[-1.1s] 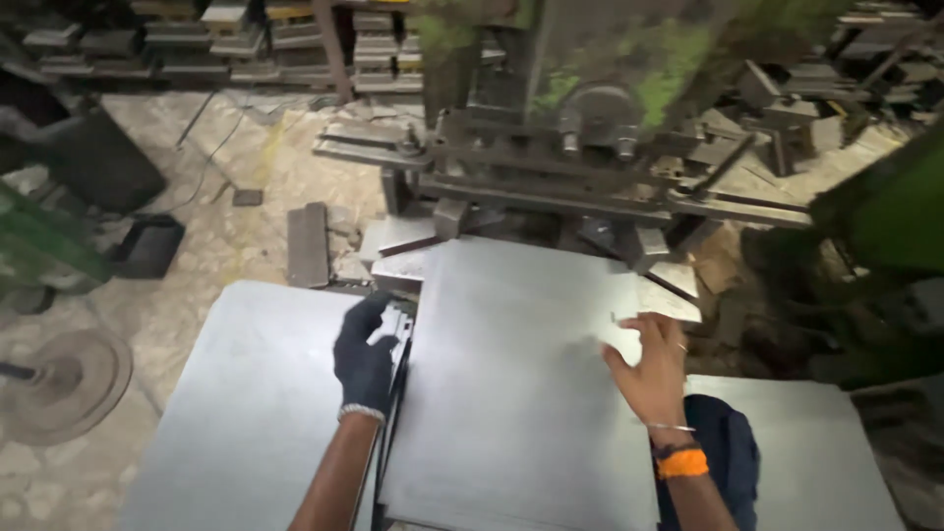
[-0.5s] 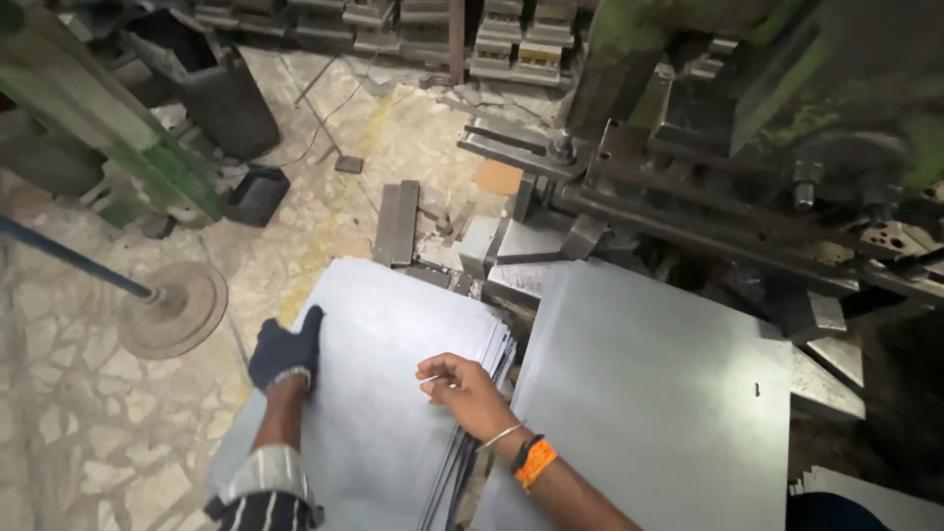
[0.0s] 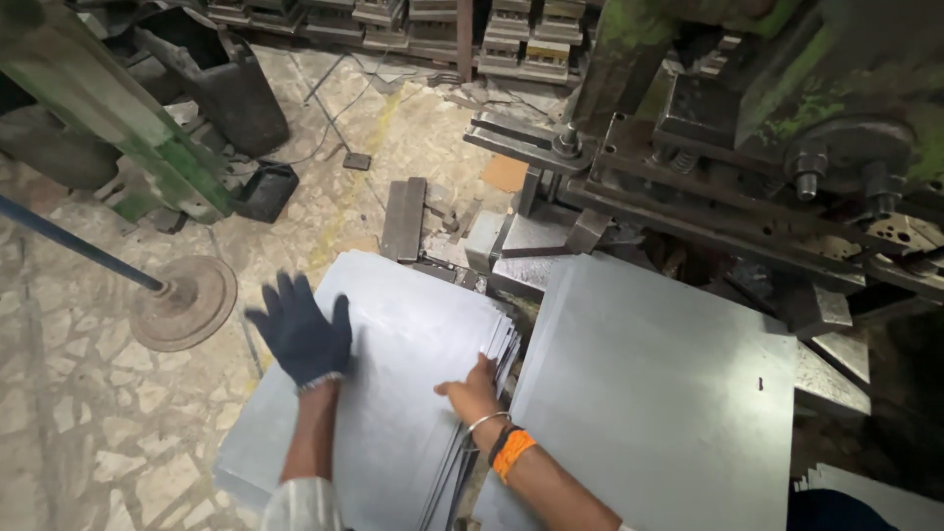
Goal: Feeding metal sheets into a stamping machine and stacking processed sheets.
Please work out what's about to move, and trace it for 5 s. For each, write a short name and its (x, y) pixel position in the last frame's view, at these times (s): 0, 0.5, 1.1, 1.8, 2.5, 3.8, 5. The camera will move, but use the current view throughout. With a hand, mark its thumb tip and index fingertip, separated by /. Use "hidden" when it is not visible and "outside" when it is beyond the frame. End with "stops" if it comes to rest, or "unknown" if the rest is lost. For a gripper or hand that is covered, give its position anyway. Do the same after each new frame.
grey metal sheet: (381, 401) (376, 396) (523, 378) (721, 299) (742, 298) (718, 472) (675, 439)
stack of punched metal sheets: (652, 410) (652, 410) (652, 410) (652, 410) (652, 410) hidden (646, 438)
left hand: (348, 307)/(309, 285) (384, 340)/(335, 321) (401, 334)/(391, 329) (604, 239)/(584, 226) (607, 238)/(585, 225) (566, 412)/(556, 357) (599, 341)/(540, 327)
right hand: (438, 389)/(479, 358) (423, 410)/(436, 416) (627, 384)/(625, 356) (804, 292)/(812, 285) (808, 278)/(812, 285) (769, 470)/(784, 435) (750, 385)/(745, 392)

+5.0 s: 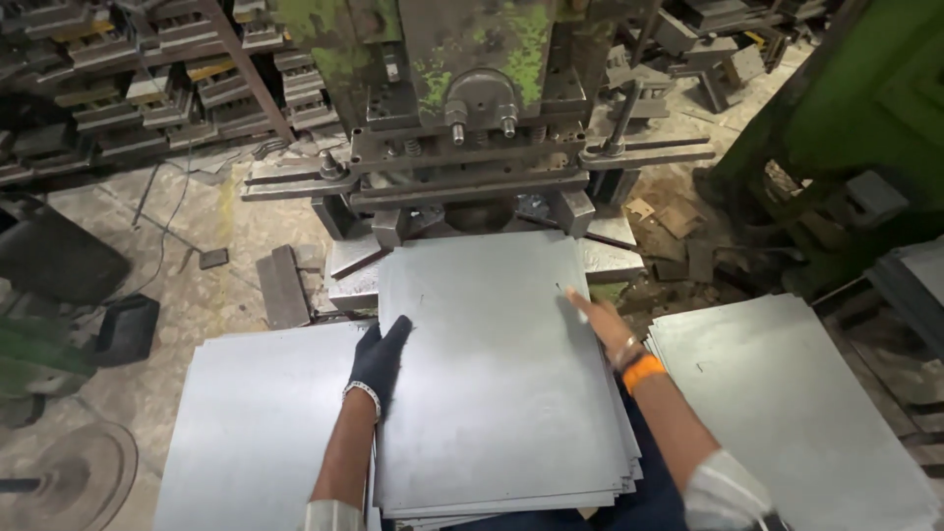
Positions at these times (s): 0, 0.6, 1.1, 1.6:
grey metal sheet: (491, 366) (488, 372) (507, 365) (648, 388)
stack of punched metal sheets: (497, 378) (502, 371) (544, 344) (748, 370)
left hand: (414, 315)/(378, 327) (410, 327)/(380, 340) (415, 335)/(401, 366) (540, 347)/(508, 366)
right hand: (572, 294)/(582, 301) (569, 295)/(575, 308) (586, 307)/(595, 327) (771, 373)/(755, 393)

